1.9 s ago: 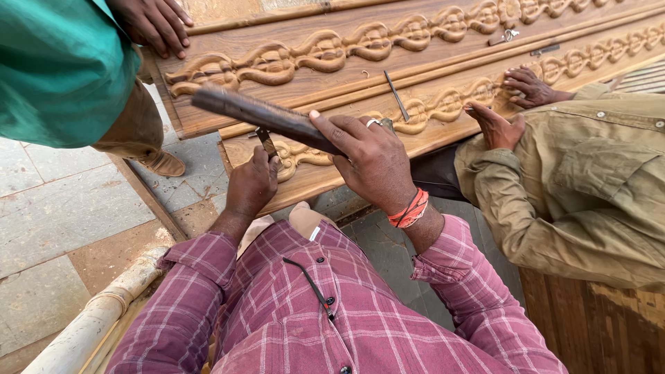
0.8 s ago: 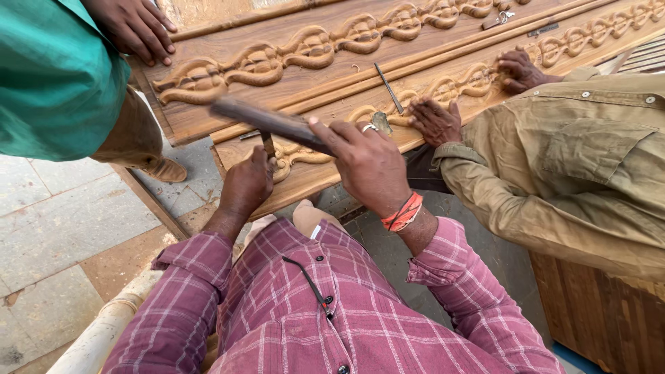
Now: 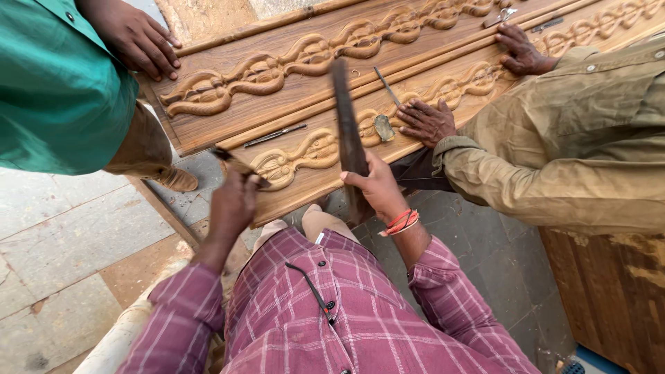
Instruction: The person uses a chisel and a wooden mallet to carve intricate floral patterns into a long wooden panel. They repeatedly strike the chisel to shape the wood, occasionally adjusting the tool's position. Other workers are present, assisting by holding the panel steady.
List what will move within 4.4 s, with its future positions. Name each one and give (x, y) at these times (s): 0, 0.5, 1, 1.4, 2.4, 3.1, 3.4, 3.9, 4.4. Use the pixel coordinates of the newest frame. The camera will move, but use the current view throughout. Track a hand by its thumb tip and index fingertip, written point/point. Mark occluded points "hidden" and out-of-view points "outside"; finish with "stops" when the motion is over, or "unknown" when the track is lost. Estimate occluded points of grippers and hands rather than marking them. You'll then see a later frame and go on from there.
dark wooden mallet stick: (350, 140) (395, 151) (335, 156) (271, 145) (280, 148) (291, 149) (299, 138) (275, 144) (287, 147)
flat chisel with taped middle: (241, 167) (224, 178) (247, 162) (253, 169) (258, 167) (263, 169) (240, 160) (254, 167) (253, 167)
left hand: (253, 179)/(250, 177) (244, 182)/(234, 181) (265, 171)/(254, 165) (265, 174)/(250, 165) (269, 175)/(253, 168) (271, 180)/(259, 172) (259, 168)/(247, 161) (264, 173)/(249, 166) (262, 174)/(248, 170)
right hand: (342, 174)/(345, 151) (404, 146)/(380, 132) (335, 187)/(344, 144) (296, 175)/(273, 129) (298, 174)/(275, 131) (309, 179)/(289, 134) (312, 174)/(311, 122) (295, 176)/(280, 130) (302, 177)/(279, 130)

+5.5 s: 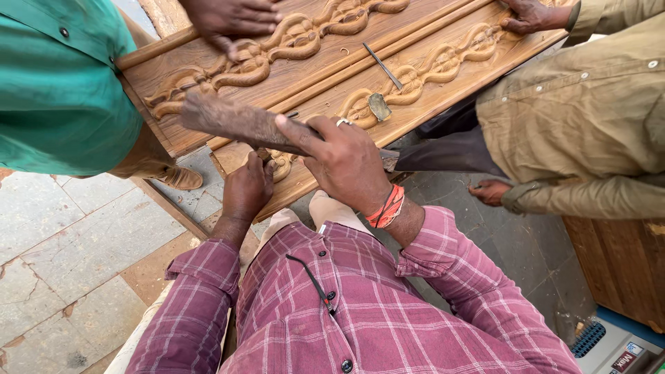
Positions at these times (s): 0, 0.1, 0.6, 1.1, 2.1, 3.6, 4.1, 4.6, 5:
dark wooden mallet stick: (281, 133) (292, 141) (310, 143) (380, 129) (237, 155) (313, 134) (270, 232) (260, 252) (260, 257)
flat chisel with taped middle: (261, 155) (268, 159) (253, 171) (238, 183) (237, 229) (244, 199) (258, 196) stops
left hand: (272, 167)/(259, 163) (273, 166)/(264, 160) (276, 166)/(268, 163) (252, 173)/(250, 164) (241, 214)/(240, 206) (246, 188)/(239, 195) (264, 185)/(261, 199) stops
right hand: (306, 159)/(279, 116) (308, 163)/(279, 122) (334, 171)/(312, 128) (375, 147)/(386, 112) (268, 178)/(247, 129) (327, 168)/(310, 115) (322, 222)/(267, 235) (310, 240)/(261, 256) (308, 248)/(260, 263)

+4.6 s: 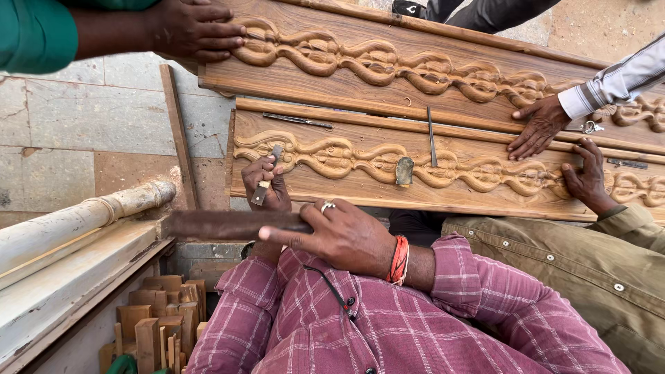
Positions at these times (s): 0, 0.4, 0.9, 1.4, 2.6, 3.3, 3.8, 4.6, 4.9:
dark wooden mallet stick: (260, 225) (259, 230) (260, 218) (257, 234) (263, 216) (266, 221) (264, 233) (269, 218) (271, 216)
right hand: (305, 241)/(264, 231) (300, 247)/(261, 236) (310, 233)/(264, 224) (299, 253)/(265, 244) (314, 228)/(272, 218) (315, 227)/(282, 220) (313, 240)/(284, 227) (318, 227)/(279, 221) (317, 227)/(277, 218)

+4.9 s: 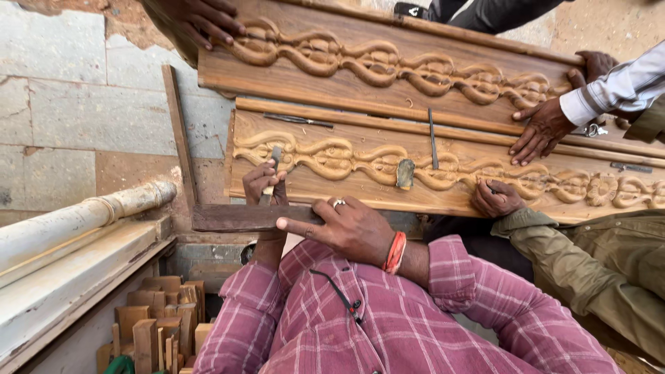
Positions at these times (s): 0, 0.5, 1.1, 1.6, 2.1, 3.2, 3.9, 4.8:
dark wooden mallet stick: (272, 218) (265, 232) (267, 221) (272, 212) (275, 210) (416, 177) (352, 186) (339, 198)
flat chisel with taped middle: (271, 173) (270, 175) (271, 176) (275, 175) (278, 171) (321, 166) (309, 152) (303, 162)
left hand: (286, 170)/(274, 179) (286, 168)/(275, 174) (286, 169)/(276, 177) (291, 168)/(278, 174) (292, 166)/(281, 168) (337, 173)/(329, 171) (322, 156)/(318, 147) (306, 163)/(308, 147)
right hand: (318, 230)/(279, 221) (313, 235)/(278, 238) (313, 233)/(278, 223) (317, 227)/(281, 216) (311, 230)/(294, 208) (392, 191)/(402, 183) (318, 202)/(338, 193) (300, 204)/(328, 202)

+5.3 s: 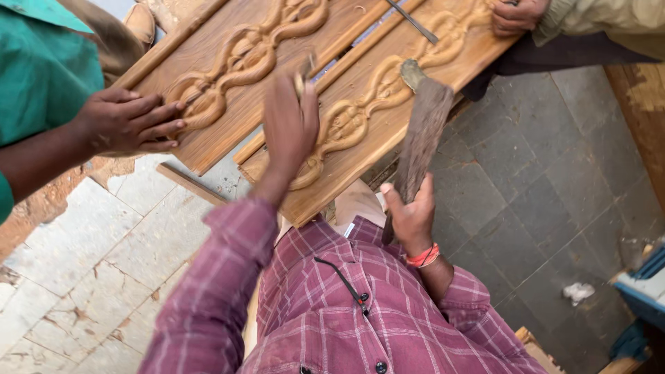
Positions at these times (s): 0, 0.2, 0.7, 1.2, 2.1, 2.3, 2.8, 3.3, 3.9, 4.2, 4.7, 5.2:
dark wooden mallet stick: (418, 156) (426, 163) (423, 166) (424, 161) (404, 161) (407, 157) (406, 145) (404, 133) (405, 132) (390, 125) (405, 124) (384, 121)
flat chisel with taped middle: (299, 81) (292, 51) (299, 36) (299, 36) (299, 36) (299, 36) hidden hidden hidden hidden hidden hidden
thin dark metal chisel: (295, 121) (291, 119) (279, 114) (284, 119) (271, 122) (296, 115) (315, 112) (320, 110) (323, 113) (325, 112) (322, 109) (316, 111)
left hand: (311, 91)/(299, 91) (296, 51)/(303, 28) (281, 120)/(267, 109) (278, 147)/(274, 140) (288, 139)/(281, 137) (318, 140)/(315, 136) (326, 127)/(324, 120) (325, 129)/(324, 121) (326, 129)/(328, 122) (329, 129)/(328, 123) (324, 126)/(323, 124) (324, 125)/(321, 121)
right hand: (385, 186)/(404, 174) (396, 185)/(411, 176) (398, 186)/(411, 178) (404, 181)/(414, 171) (394, 172)/(397, 163) (395, 173)/(400, 171) (403, 170)/(400, 162) (396, 168)/(409, 132) (392, 162)/(414, 125) (386, 163)/(411, 125) (390, 153)/(420, 114) (385, 154)/(410, 109)

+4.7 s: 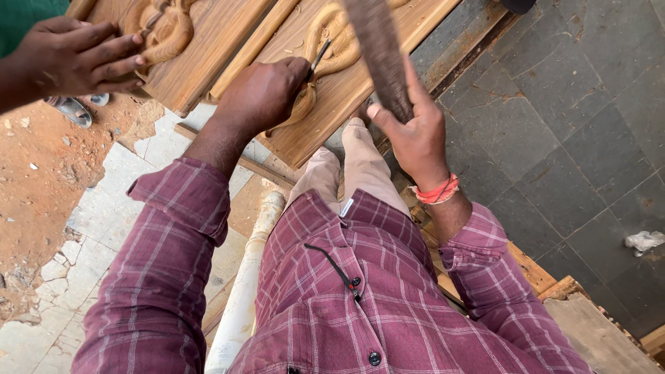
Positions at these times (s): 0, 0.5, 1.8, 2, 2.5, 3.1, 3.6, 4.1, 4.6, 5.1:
dark wooden mallet stick: (387, 68) (361, 67) (339, 49) (337, 63) (329, 83) (434, 81) (435, 78) (407, 59) (386, 49) (355, 37)
thin dark metal chisel: (316, 62) (307, 65) (285, 62) (283, 72) (301, 62) (322, 52) (327, 48) (324, 47) (315, 43) (302, 46)
left hand: (298, 84)/(297, 80) (297, 82)/(293, 78) (290, 84)/(287, 80) (290, 89)/(284, 85) (282, 104)/(275, 98) (312, 74)/(310, 68) (310, 72)/(308, 65) (307, 69)/(305, 65) (303, 69)/(300, 62) (296, 69)/(293, 63)
right hand: (371, 108)/(404, 51) (369, 109)/(391, 46) (363, 95)/(373, 23) (363, 100)/(355, 29) (353, 103)/(316, 49) (412, 113)/(444, 57) (413, 110)/(446, 56) (389, 87)/(425, 22) (377, 91)/(407, 18) (375, 92)/(382, 14)

